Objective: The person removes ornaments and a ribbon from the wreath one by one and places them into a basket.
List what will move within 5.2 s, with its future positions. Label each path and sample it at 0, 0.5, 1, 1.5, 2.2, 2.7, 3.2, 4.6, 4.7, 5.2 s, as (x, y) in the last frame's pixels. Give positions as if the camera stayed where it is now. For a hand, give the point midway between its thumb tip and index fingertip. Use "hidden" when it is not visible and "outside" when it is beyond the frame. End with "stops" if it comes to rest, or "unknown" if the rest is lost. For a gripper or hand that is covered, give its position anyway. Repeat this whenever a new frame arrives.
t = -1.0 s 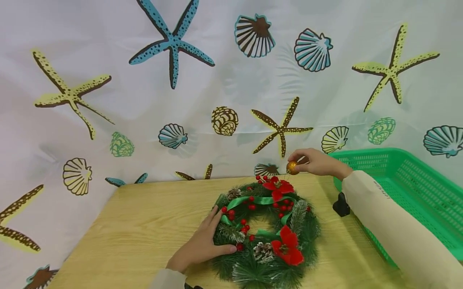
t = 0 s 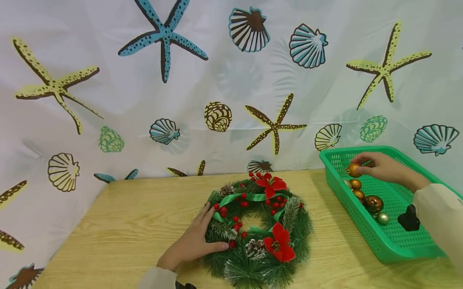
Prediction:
small textured gold ball ornament: (354, 170) (370, 180) (373, 185) (370, 210) stops
green satin ribbon: (260, 197) (260, 197) (260, 197) (260, 197) (260, 197) (260, 197) (260, 197) (260, 197) (261, 196) (274, 186)
right hand: (327, 165) (342, 173) (345, 177) (343, 176) (320, 167) (292, 162) (273, 172) (263, 186) (263, 185) (266, 175)

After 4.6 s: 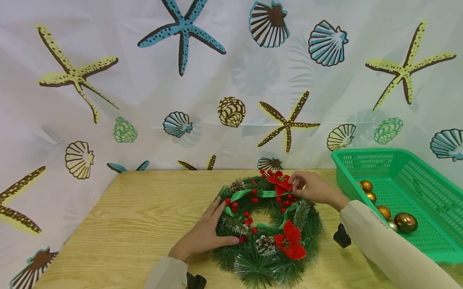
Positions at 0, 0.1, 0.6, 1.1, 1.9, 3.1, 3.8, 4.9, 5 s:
green satin ribbon: (271, 193) (272, 193) (285, 184) (301, 169) (323, 163) (364, 154) (409, 136) (446, 157) (447, 169)
right hand: (274, 184) (274, 182) (278, 172) (289, 159) (316, 151) (355, 133) (405, 125) (444, 129) (437, 133)

